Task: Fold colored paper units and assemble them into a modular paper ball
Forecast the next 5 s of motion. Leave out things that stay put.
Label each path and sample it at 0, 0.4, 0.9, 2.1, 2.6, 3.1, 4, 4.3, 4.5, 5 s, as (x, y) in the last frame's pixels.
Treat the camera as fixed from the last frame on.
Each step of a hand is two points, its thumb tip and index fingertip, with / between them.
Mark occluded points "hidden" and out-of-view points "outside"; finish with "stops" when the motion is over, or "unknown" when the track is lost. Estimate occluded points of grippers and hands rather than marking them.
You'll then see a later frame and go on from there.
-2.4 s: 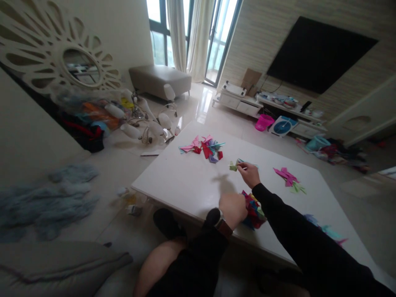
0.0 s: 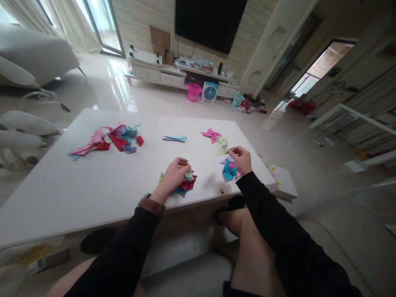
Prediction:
light green paper crane: (223, 149) (256, 167) (254, 175) hidden (251, 175) stops
purple folded paper unit: (129, 149) (129, 149) (129, 149) (129, 149) (129, 149) (147, 153) (183, 160) (179, 162) (179, 166) (175, 166)
left hand: (191, 166)/(188, 163) (190, 169)/(189, 167) (188, 169)/(188, 167) (170, 158)/(172, 155) (139, 155)/(140, 137) (137, 154)/(133, 139) (168, 160)/(170, 153) stops
right hand: (229, 150)/(229, 151) (259, 163)/(260, 165) (256, 172)/(257, 173) (192, 149)/(192, 147) unknown

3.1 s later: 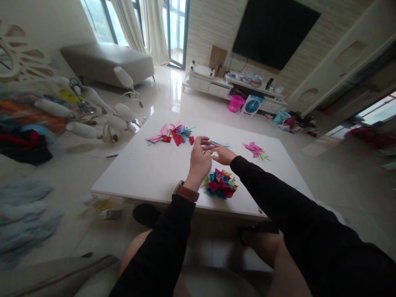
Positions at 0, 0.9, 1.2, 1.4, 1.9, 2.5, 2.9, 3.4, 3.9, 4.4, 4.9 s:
purple folded paper unit: (199, 152) (233, 168) (229, 168) (229, 172) (230, 172) hidden hidden hidden hidden hidden hidden
red paper crane: (166, 139) (166, 139) (166, 139) (166, 139) (166, 139) (166, 139) (166, 139) (166, 139) (167, 139) (182, 148) (242, 175)
left hand: (208, 154)/(209, 141) (225, 164)/(228, 159) (224, 164)/(226, 159) (224, 164)/(225, 159) (224, 165)/(226, 160) (228, 171)/(239, 164) (224, 166)/(234, 158) (214, 157)/(221, 148) (205, 151)/(207, 149) (198, 151)/(202, 147) (232, 174)/(232, 171)

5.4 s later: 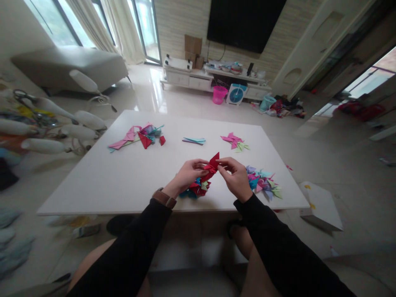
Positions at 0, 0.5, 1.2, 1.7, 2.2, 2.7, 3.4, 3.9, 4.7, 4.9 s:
red paper crane: (212, 167) (208, 166) (207, 167) (208, 168) (207, 165) (224, 163) (238, 177) stops
left hand: (213, 171)/(210, 165) (208, 174)/(203, 163) (207, 173)/(202, 163) (207, 173)/(201, 164) (206, 171)/(200, 165) (202, 167)/(198, 165) (195, 166)/(194, 163) (198, 158)/(203, 163) (208, 181)/(206, 180) (207, 182)/(204, 179)
right hand: (218, 166)/(215, 162) (212, 177)/(208, 164) (209, 172)/(207, 163) (208, 172)/(205, 169) (211, 171)/(212, 167) (230, 162)/(228, 160) (245, 172)/(242, 170) (204, 180)/(206, 155) (191, 199)/(190, 167) (190, 199)/(190, 167)

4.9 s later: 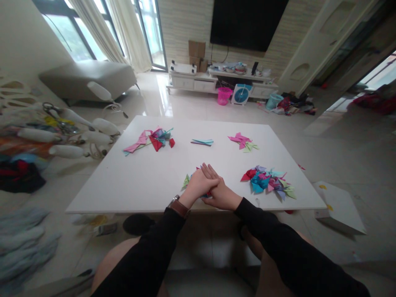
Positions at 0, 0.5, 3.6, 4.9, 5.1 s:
small red folded paper unit: (171, 143) (171, 143) hidden (211, 167) (210, 170)
left hand: (218, 181)/(215, 179) (218, 181)/(213, 180) (171, 154)/(172, 150) (209, 163)/(208, 163) (205, 161)/(204, 161)

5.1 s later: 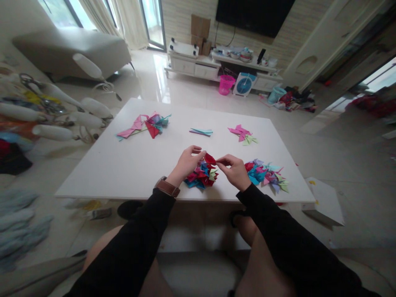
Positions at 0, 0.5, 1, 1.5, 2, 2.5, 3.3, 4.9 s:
small red folded paper unit: (210, 160) (206, 167) (206, 169) (206, 169) (206, 169) (206, 169) (206, 169) hidden
left hand: (205, 151)/(203, 151) (196, 149)/(196, 148) (196, 150)/(197, 148) (194, 156)/(199, 150) (192, 161)/(201, 150) (191, 160)/(202, 149) (192, 163)/(202, 151) (163, 137)/(165, 132)
right hand: (217, 163)/(215, 165) (214, 169)/(212, 170) (215, 169)/(212, 170) (220, 167)/(209, 167) (218, 169)/(204, 167) stops

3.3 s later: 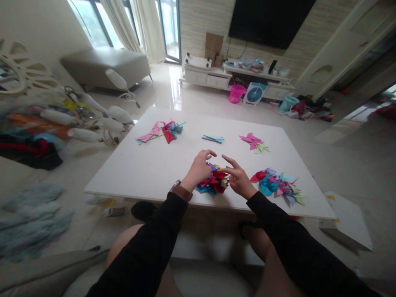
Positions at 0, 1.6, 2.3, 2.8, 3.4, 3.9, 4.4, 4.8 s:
long red paper airplane: (168, 135) hidden (232, 160) (241, 155) (238, 154) (242, 154) (239, 154) (235, 158)
left hand: (207, 169)/(217, 158) (182, 144)/(185, 139) (224, 167)/(227, 159) (239, 164)/(235, 158) (234, 158)/(234, 160) (238, 165)/(232, 160) (234, 156)/(234, 163) (238, 163)/(236, 166)

